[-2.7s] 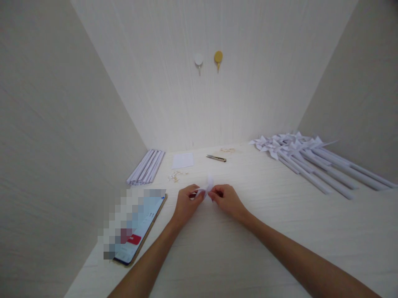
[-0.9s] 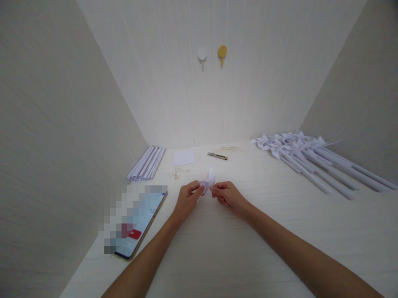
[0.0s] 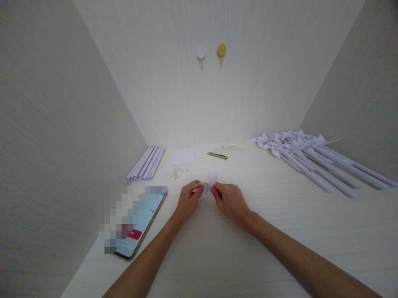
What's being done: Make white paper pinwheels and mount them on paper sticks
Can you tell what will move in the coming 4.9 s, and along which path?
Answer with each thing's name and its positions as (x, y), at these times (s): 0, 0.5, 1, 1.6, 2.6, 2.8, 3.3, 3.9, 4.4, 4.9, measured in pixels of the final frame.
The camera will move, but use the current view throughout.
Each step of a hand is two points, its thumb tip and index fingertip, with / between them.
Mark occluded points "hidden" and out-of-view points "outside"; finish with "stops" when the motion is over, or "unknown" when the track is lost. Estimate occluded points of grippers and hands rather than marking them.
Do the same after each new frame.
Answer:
left hand: (205, 186)/(207, 194) (204, 185)/(208, 194) (204, 184)/(207, 194) (205, 185)/(207, 194) (206, 188)/(213, 191) (206, 188)/(214, 191) (206, 188)/(212, 184) (208, 189)/(215, 185) (205, 185)/(210, 184) (206, 187)/(209, 192)

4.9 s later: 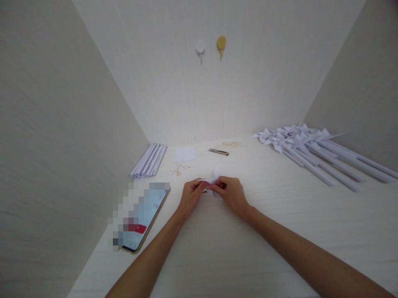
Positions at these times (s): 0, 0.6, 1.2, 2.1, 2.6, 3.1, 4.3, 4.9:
left hand: (208, 182)/(211, 188) (208, 184)/(207, 180) (207, 180)/(206, 184) (208, 182)/(205, 183) (209, 184)/(210, 182) (209, 183)/(210, 180) (209, 181)/(211, 181) (208, 180)/(209, 176)
right hand: (208, 184)/(216, 191) (219, 170)/(221, 178) (218, 171)/(220, 178) (211, 182)/(212, 179) (210, 183)/(213, 183) (210, 182)/(212, 181) (212, 181)/(211, 178) (211, 187)/(210, 180)

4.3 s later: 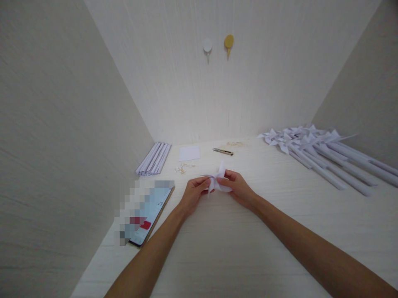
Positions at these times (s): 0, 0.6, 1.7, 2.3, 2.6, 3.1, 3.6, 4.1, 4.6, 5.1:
white paper pinwheel head: (217, 181) (217, 183) (223, 176) (228, 172) (227, 171) (227, 170) (227, 168) (227, 168) (235, 164) (219, 180)
rolled white paper stick: hidden hidden hidden hidden hidden hidden (150, 150) (195, 167) (215, 202) (203, 218)
left hand: (213, 180)/(215, 181) (213, 179)/(214, 175) (204, 174)/(209, 175) (197, 170)/(200, 171) (161, 154)/(166, 156) (153, 151)/(155, 154) (151, 146)/(153, 149) (196, 163)/(197, 161) (225, 195)/(218, 187) (220, 182)/(222, 185)
right hand: (216, 180)/(215, 177) (216, 187)/(214, 180) (220, 175)/(221, 172) (225, 168)/(226, 169) (223, 168)/(224, 169) (224, 167)/(224, 169) (224, 166)/(225, 168) (228, 165)/(234, 171) (235, 161)/(233, 163) (218, 178)/(219, 179)

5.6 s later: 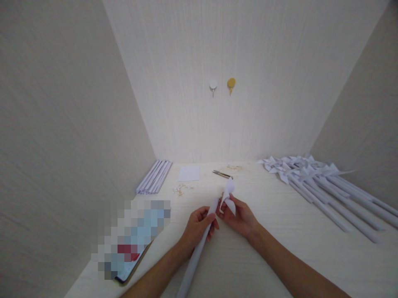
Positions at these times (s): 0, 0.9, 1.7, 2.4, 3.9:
white paper pinwheel head: (228, 197) (221, 200) (220, 203) (223, 194) (215, 172)
rolled white paper stick: (198, 249) (197, 252) (208, 250) (212, 252) (218, 218)
left hand: (217, 212)/(217, 214) (213, 210)/(216, 215) (220, 219)/(219, 224) (222, 237)/(216, 238) (228, 233)/(223, 223)
right hand: (227, 195)/(225, 197) (222, 201)/(221, 200) (221, 200)/(220, 198) (227, 193)/(225, 193) (214, 202)/(212, 199)

